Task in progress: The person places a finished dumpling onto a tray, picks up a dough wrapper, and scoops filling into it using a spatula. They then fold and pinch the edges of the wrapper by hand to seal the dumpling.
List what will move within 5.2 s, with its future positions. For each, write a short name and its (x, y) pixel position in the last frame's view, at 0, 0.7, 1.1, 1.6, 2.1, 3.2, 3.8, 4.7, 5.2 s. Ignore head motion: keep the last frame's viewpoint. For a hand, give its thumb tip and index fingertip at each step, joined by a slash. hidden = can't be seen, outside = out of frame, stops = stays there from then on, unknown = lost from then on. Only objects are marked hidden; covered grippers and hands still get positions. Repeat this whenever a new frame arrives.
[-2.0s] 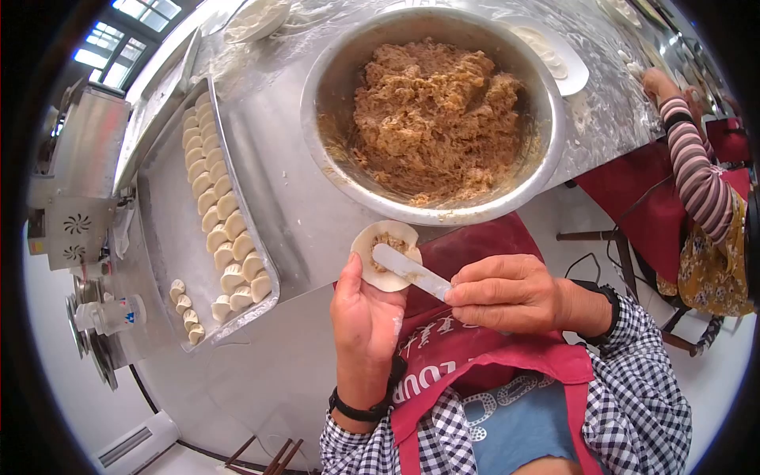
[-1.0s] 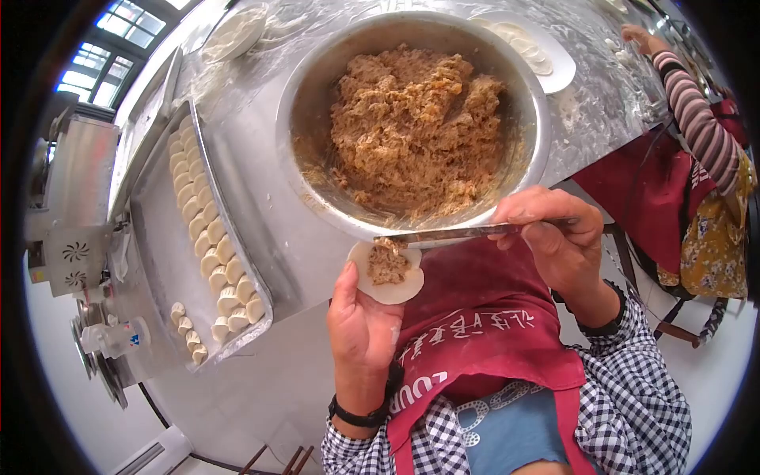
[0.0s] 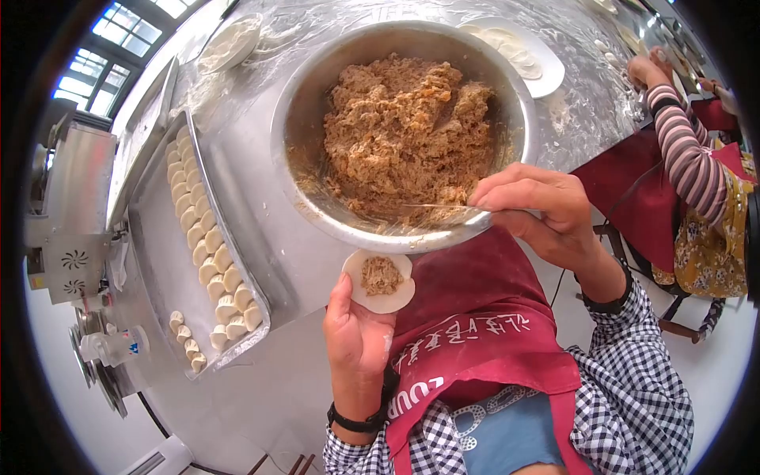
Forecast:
flat metal spatula: (465, 209) (463, 247) (473, 230) (476, 179) stops
dumpling wrapper with filling: (377, 278) (385, 279) (377, 282) (386, 302) (392, 309) (384, 321) stops
right hand: (495, 212)/(490, 203) (524, 239)/(514, 229) (529, 263)/(526, 252) (488, 278)/(487, 249) (425, 327)/(434, 315) (412, 316)/(414, 295) (407, 318)/(412, 303) (400, 314)/(412, 302) (396, 309)/(402, 301)

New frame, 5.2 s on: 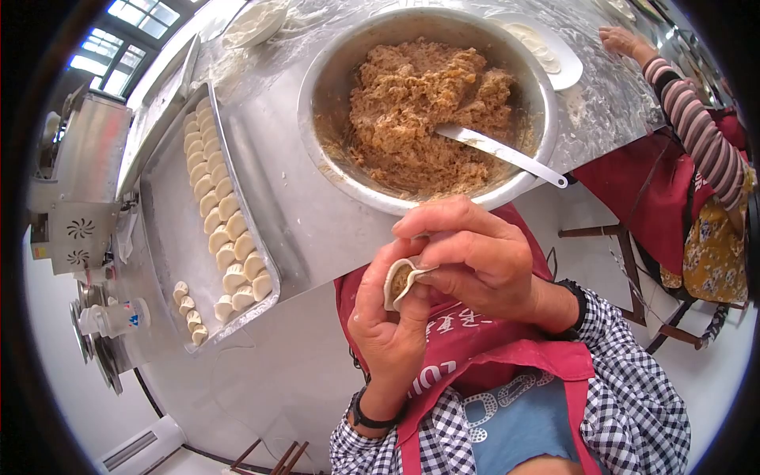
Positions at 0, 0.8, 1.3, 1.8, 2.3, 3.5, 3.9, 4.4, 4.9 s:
dumpling wrapper with filling: (406, 281) (408, 275) (414, 277) (416, 277) (412, 274) (412, 274) (410, 270) (414, 272) (420, 270)
left hand: (424, 279)/(395, 243) (417, 284)/(403, 240) (423, 280)/(405, 241) (425, 281)/(404, 236) (422, 277)/(401, 237) (418, 281)/(402, 234) (406, 278)/(397, 235) (417, 275)/(388, 239) (422, 280)/(386, 233)

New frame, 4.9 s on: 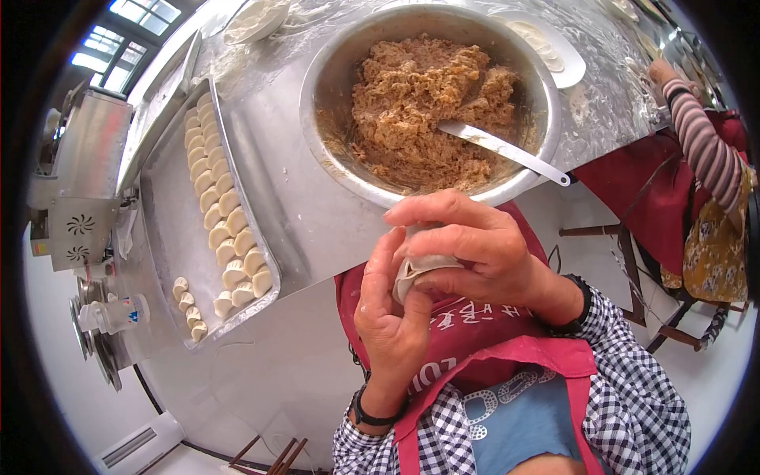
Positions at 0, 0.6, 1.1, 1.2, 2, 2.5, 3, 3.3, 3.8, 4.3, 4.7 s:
dumpling wrapper with filling: (422, 267) (408, 264) (419, 266) (420, 269) (408, 268) (404, 267) (420, 269) (416, 275) (410, 270) stops
left hand: (424, 277)/(388, 229) (414, 272)/(399, 235) (420, 276)/(390, 236) (422, 274)/(388, 234) (418, 273)/(399, 236) (409, 268)/(395, 236) (419, 274)/(403, 240) (420, 272)/(400, 235) (419, 273)/(403, 238) (412, 269)/(399, 235) (411, 273)/(398, 239)

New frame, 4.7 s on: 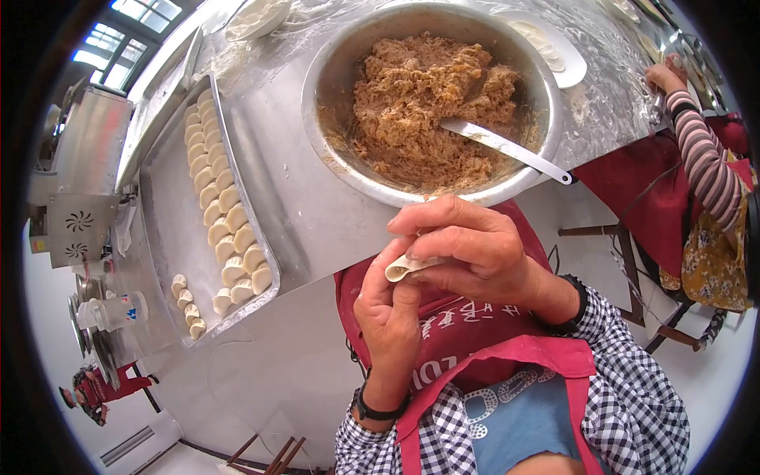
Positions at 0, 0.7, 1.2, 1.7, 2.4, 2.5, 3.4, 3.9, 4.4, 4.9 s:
dumpling wrapper with filling: (411, 265) (409, 267) (419, 270) (411, 278) (405, 277) (401, 281) (452, 286) (443, 300) hidden hidden
left hand: (412, 269)/(400, 236) (411, 271)/(399, 240) (415, 279)/(394, 232) (411, 283)/(385, 238) (371, 282)/(407, 245) (370, 285)/(404, 254) (379, 265)/(415, 245) (371, 278)/(412, 255) (376, 274)/(415, 244) (376, 268)/(408, 247)
right hand: (416, 268)/(417, 254) (415, 274)/(419, 255) (418, 276)/(421, 265) (407, 288)/(407, 266) (408, 275)/(410, 273) (405, 280)/(412, 280) (444, 288)/(439, 282) (422, 295)/(424, 286) (407, 290)/(404, 280) (409, 294)/(409, 283)

